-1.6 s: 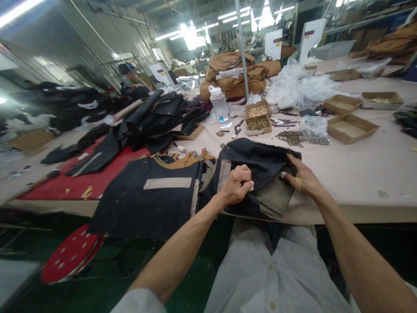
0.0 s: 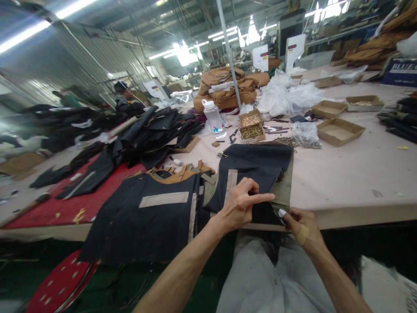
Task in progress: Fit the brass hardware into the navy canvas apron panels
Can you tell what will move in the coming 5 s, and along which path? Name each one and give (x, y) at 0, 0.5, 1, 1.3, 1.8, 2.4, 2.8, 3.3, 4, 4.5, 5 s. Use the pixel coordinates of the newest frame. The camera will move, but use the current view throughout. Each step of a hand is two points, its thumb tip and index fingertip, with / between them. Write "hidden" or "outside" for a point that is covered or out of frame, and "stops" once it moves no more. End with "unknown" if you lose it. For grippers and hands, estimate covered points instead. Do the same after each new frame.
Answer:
left hand: (255, 201)/(273, 198) (268, 199)/(275, 199) (273, 198)/(259, 207) (268, 196)/(259, 202) (267, 206)/(266, 195) (269, 200)/(268, 200) (269, 199)/(265, 199) (273, 200)/(265, 192) (272, 199)/(267, 188) (267, 197)/(261, 194) (266, 198)/(260, 193)
right hand: (279, 212)/(282, 224) (292, 190)/(289, 190) (283, 199)/(276, 189) (280, 205)/(274, 188) (281, 203)/(277, 200) (280, 200)/(282, 204) (279, 199)/(282, 204) (280, 199)/(282, 203) (280, 201)/(279, 199) (282, 195)/(278, 191) (287, 147)/(283, 145)

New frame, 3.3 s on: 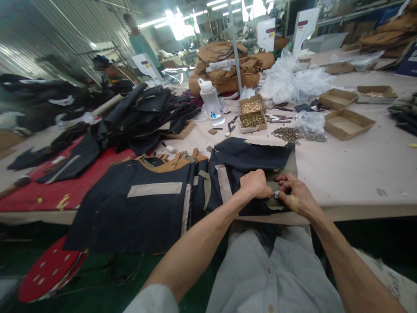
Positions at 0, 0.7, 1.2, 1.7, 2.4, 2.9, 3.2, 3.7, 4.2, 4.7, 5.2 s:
small brass zipper slider: hidden hidden hidden hidden hidden hidden hidden (280, 133) (270, 193) hidden hidden
left hand: (273, 195)/(264, 185) (272, 194)/(266, 181) (266, 192)/(261, 188) stops
right hand: (280, 194)/(282, 198) (280, 196)/(280, 194) (283, 190)/(279, 186) (290, 139)/(285, 136) (280, 137)/(281, 140) (279, 136)/(277, 135) (278, 134)/(278, 134) (281, 133)/(282, 134) (275, 196)/(275, 197) (277, 194)/(276, 195) (277, 192)/(278, 186)

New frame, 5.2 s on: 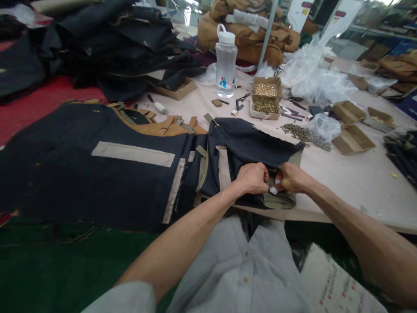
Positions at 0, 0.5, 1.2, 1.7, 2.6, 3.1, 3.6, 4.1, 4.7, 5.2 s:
navy canvas apron panel with olive lining: (251, 161) (252, 164) (249, 163) (248, 165) (256, 168) stops
small brass zipper slider: hidden hidden hidden hidden (273, 186) (271, 182) (265, 182) (267, 183) (268, 184) (274, 189)
left hand: (267, 189)/(266, 185) (261, 190)/(265, 188) (260, 187)/(264, 184) (262, 190)/(265, 185) (272, 188)/(269, 184) (273, 189)/(268, 185) (273, 178)/(267, 174) (269, 174)/(263, 171) (268, 184)/(266, 182) (270, 186)/(270, 189)
right hand: (276, 191)/(279, 185) (280, 201)/(276, 196) (304, 147)/(303, 146) (307, 152)/(308, 150) (278, 189)/(274, 189) (274, 183)/(272, 180) (268, 193)/(266, 182) (274, 189)/(267, 184) (277, 190)/(269, 187) (279, 193)/(279, 193)

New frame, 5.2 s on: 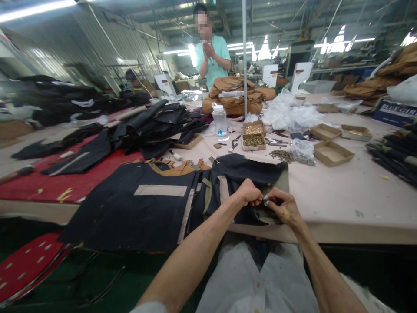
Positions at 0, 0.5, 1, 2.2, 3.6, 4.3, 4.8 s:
left hand: (263, 198)/(263, 201) (264, 202)/(263, 205) (267, 203)/(268, 205) (265, 207)/(266, 207) stops
right hand: (268, 201)/(269, 202) (274, 210)/(271, 211) (271, 210)/(271, 209) (271, 210)/(270, 207) (272, 210)/(271, 212) stops

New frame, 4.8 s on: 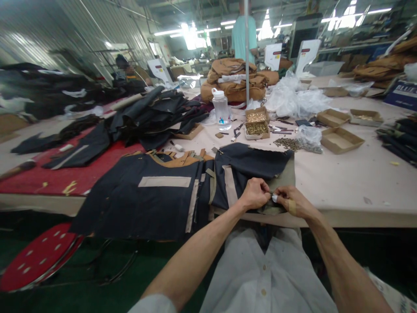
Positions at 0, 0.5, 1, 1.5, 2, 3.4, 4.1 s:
left hand: (269, 195)/(269, 192) (269, 195)/(270, 193) (270, 195)/(269, 192) (270, 196)/(271, 193) (273, 196)/(274, 193) (265, 188)/(266, 192) (259, 184)/(259, 188)
right hand: (276, 199)/(276, 202) (274, 197)/(274, 200) (275, 196)/(273, 196) (273, 197)/(273, 196) (275, 196)/(273, 197) (268, 192)/(268, 189) (269, 193)/(268, 190)

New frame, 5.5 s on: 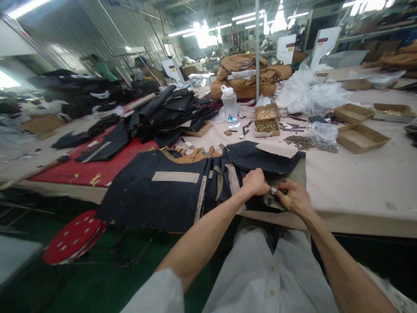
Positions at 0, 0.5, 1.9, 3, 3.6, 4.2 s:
navy canvas apron panel with olive lining: (263, 174) (262, 175) (253, 175) (257, 175) stops
right hand: (276, 190)/(275, 190) (280, 186)/(279, 183) (285, 143)/(284, 143) (275, 187)/(274, 188) (280, 192)/(281, 193) (276, 188)/(275, 189)

